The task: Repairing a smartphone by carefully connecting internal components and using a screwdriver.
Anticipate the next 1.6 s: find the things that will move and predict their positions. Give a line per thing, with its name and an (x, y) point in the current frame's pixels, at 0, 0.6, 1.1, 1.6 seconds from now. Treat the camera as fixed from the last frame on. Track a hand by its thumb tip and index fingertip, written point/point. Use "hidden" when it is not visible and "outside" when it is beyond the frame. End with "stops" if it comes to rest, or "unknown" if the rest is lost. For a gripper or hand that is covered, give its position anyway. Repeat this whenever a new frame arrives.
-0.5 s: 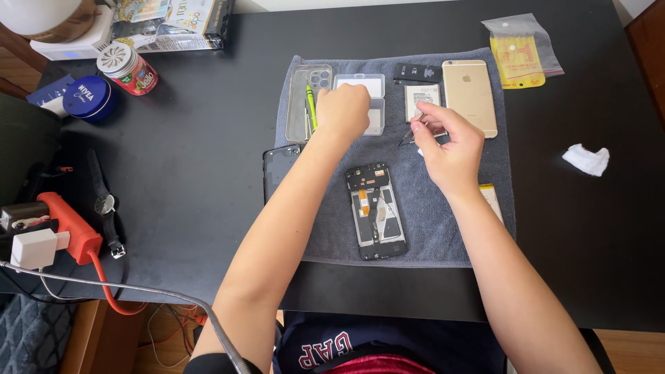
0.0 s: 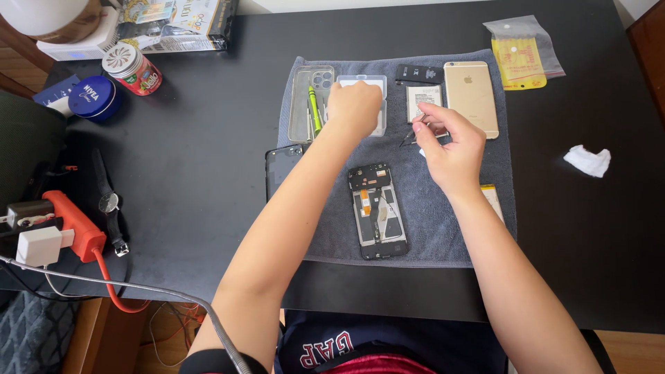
left hand: (363, 110)/(369, 109) (361, 106)/(359, 99) (347, 133)/(343, 131) (343, 157)/(350, 154)

